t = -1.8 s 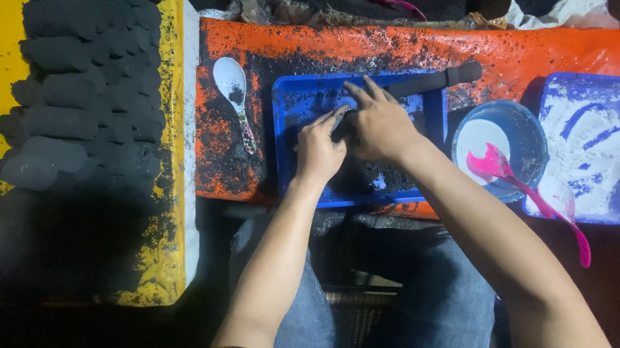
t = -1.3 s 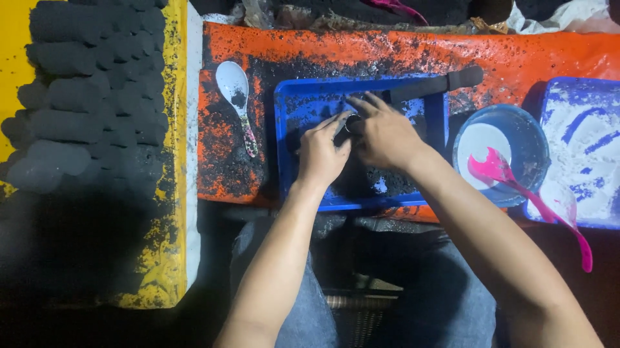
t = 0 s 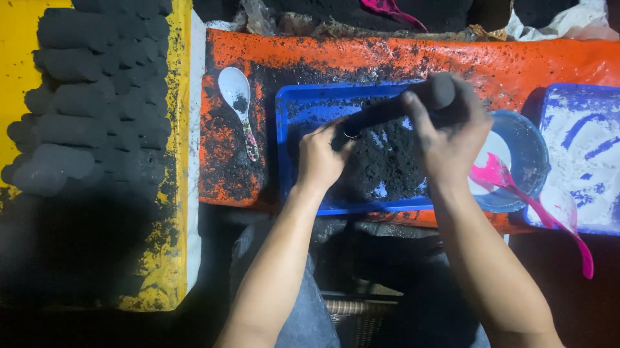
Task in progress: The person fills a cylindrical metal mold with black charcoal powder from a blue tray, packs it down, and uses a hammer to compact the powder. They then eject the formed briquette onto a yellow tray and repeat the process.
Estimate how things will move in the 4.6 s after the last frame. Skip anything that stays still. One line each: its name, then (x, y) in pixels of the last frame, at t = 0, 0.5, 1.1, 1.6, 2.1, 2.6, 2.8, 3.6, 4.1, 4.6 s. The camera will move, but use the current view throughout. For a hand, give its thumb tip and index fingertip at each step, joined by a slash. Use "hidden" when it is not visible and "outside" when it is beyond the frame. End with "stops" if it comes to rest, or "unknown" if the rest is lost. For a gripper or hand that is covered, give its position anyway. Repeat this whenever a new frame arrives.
cylindrical metal mold tube: (344, 136) (338, 135) (342, 133) (341, 135) (339, 138) (338, 158) (342, 167) (359, 156) (353, 151) (353, 154)
dark tamping rod with thick knob: (399, 107) (366, 110) (363, 118) (362, 112) (360, 120) (364, 144) (368, 160) (373, 151) hidden hidden
left hand: (356, 139)/(350, 119) (352, 139)/(346, 117) (343, 144)/(346, 137) (355, 133)/(352, 131) (341, 139)/(345, 131) (347, 156)/(350, 157) (347, 160)/(347, 158) (375, 136)/(352, 115) (366, 123)/(352, 111) (372, 126)/(351, 113)
right hand: (406, 96)/(430, 82) (369, 113)/(377, 74) (358, 130)/(359, 96) (356, 125)/(363, 92) (353, 132)/(361, 100) (349, 150)/(352, 116) (354, 165)/(353, 133) (347, 160)/(352, 141) (342, 157)/(348, 140) (342, 160)/(348, 148)

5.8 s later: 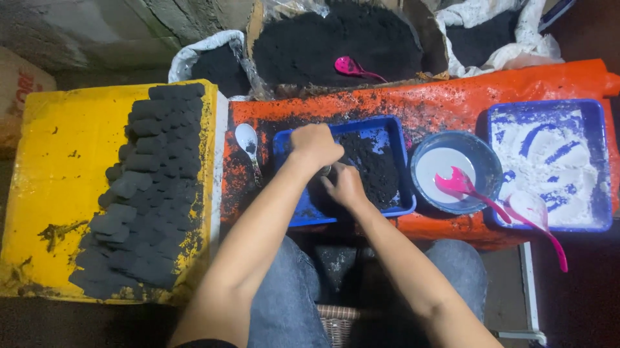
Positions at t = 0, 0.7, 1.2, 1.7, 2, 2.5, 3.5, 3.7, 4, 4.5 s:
left hand: (336, 145)/(325, 141) (348, 140)/(342, 140) (341, 139)/(338, 140) (337, 142)/(335, 141) (334, 144)/(333, 142) (330, 142)/(326, 138) (328, 159)/(315, 150) (328, 153)/(316, 139) stops
right hand: (325, 178)/(329, 171) (316, 172)/(321, 163) (312, 173)/(318, 164) (310, 173)/(316, 165) (309, 172)/(315, 164) (308, 172)/(314, 164) (306, 168)/(314, 160) stops

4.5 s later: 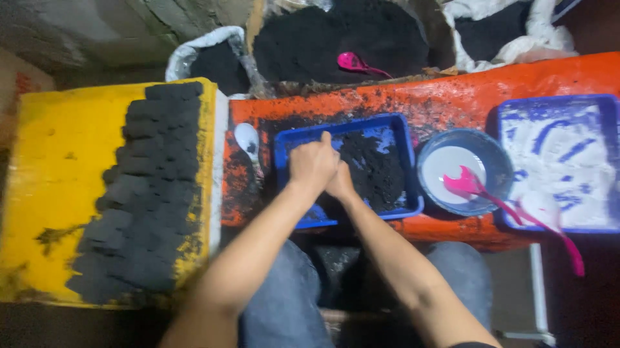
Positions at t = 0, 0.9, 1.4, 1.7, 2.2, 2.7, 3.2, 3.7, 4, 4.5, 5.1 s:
left hand: (332, 153)/(323, 139) (327, 150)/(316, 139) (320, 152)/(314, 141) (331, 152)/(322, 142) (335, 154)/(326, 142) (338, 157)/(324, 145) (340, 163)/(323, 149) (333, 167)/(321, 150) (333, 163)/(320, 145) (336, 140)/(320, 127) (337, 139)/(321, 126)
right hand: (310, 167)/(318, 159) (314, 173)/(326, 166) (317, 179)/(327, 172) (321, 178)/(330, 172) (324, 174)/(331, 170) (324, 178)/(331, 173) (323, 179)/(333, 173) (320, 179)/(331, 172) (318, 178)/(328, 168) (318, 167)/(326, 162) (321, 165)/(329, 162)

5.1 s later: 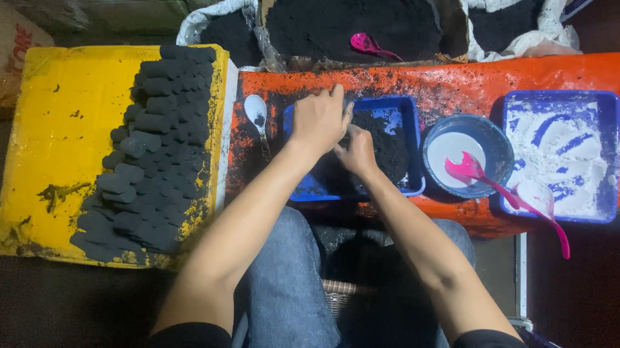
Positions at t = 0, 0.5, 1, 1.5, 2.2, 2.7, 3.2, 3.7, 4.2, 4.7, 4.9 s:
cylindrical metal mold tube: (344, 141) (345, 139) (346, 138) (365, 141) (410, 109) (403, 112) (403, 120) (403, 110) (401, 116) stops
dark tamping rod with thick knob: hidden hidden hidden (362, 125) (417, 95) (413, 99) (413, 89) (408, 87) stops
black cylindrical charcoal briquette: hidden hidden hidden hidden (310, 150) (311, 150) (310, 151) (310, 151) (308, 153) (312, 150) (325, 146)
left hand: (350, 113)/(336, 98) (354, 114)/(342, 105) (353, 106)/(336, 95) (359, 124)/(356, 109) (314, 167)/(311, 147) (316, 167)/(312, 149) (315, 166)/(312, 150) (313, 165)/(311, 147) (305, 163)/(306, 147) (303, 164)/(304, 144) (317, 171)/(303, 144)
right hand: (330, 140)/(338, 138) (333, 139)/(342, 143) (337, 137)/(341, 133) (354, 147)/(362, 140) (405, 110)/(415, 101) (402, 112)/(409, 104) (399, 105)/(416, 103) (390, 102)/(420, 79) (315, 165)/(315, 146) (316, 158)/(316, 145) (320, 152)/(325, 139)

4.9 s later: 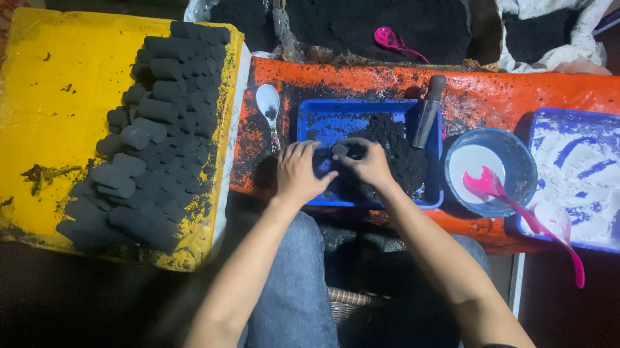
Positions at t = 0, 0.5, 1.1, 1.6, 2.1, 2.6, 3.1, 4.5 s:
black cylindrical charcoal briquette: (342, 150) (343, 155) (347, 156) (351, 165) (330, 163) (84, 64) (112, 118) (114, 139)
left hand: (331, 176)/(319, 145) (335, 167)/(336, 150) (347, 169)/(341, 150) (348, 180)/(354, 157) (334, 168)/(335, 151) (100, 74)/(69, 50) (118, 130)/(102, 105) (110, 153)/(110, 130)
right hand: (337, 156)/(342, 142) (344, 160)/(347, 144) (345, 156)/(350, 149) (357, 165)/(359, 156) (353, 160)/(353, 157) (362, 169)/(357, 168) (367, 168)/(362, 167) (371, 168)/(366, 166)

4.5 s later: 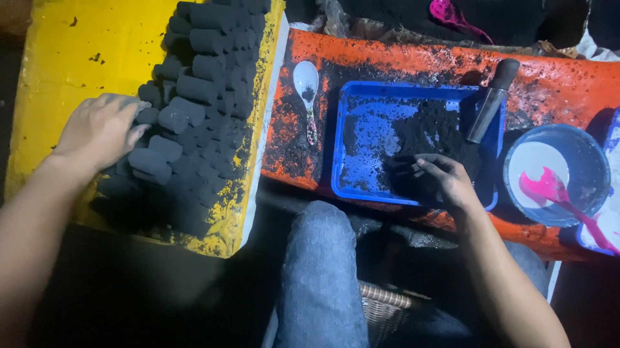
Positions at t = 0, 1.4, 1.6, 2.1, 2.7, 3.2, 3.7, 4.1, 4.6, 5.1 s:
cylindrical metal mold tube: (485, 115) (485, 115) (485, 115) (485, 115) (480, 117) (404, 140) (402, 132) (402, 133) (404, 130) (372, 125)
dark tamping rod with thick knob: (502, 80) (502, 80) (502, 80) (502, 80) (501, 77) (433, 115) (482, 104) (474, 100) (542, 57) (514, 98)
left hand: (141, 131)/(141, 106) (85, 47)/(98, 64) (235, 64)/(221, 77) (420, 167)/(412, 144) (431, 159)/(427, 148) (399, 154)/(401, 130) (405, 143)/(406, 124) (407, 145)/(409, 126) (406, 144)/(408, 124) (383, 137)/(374, 118)
right hand: (420, 162)/(413, 159) (428, 160)/(423, 157) (447, 148)/(443, 146) (459, 140)/(476, 135) (484, 86)/(512, 68) (419, 125)/(447, 98) (490, 91)/(525, 69) (475, 93)/(506, 68) (561, 36)/outside (527, 82)/(558, 78)

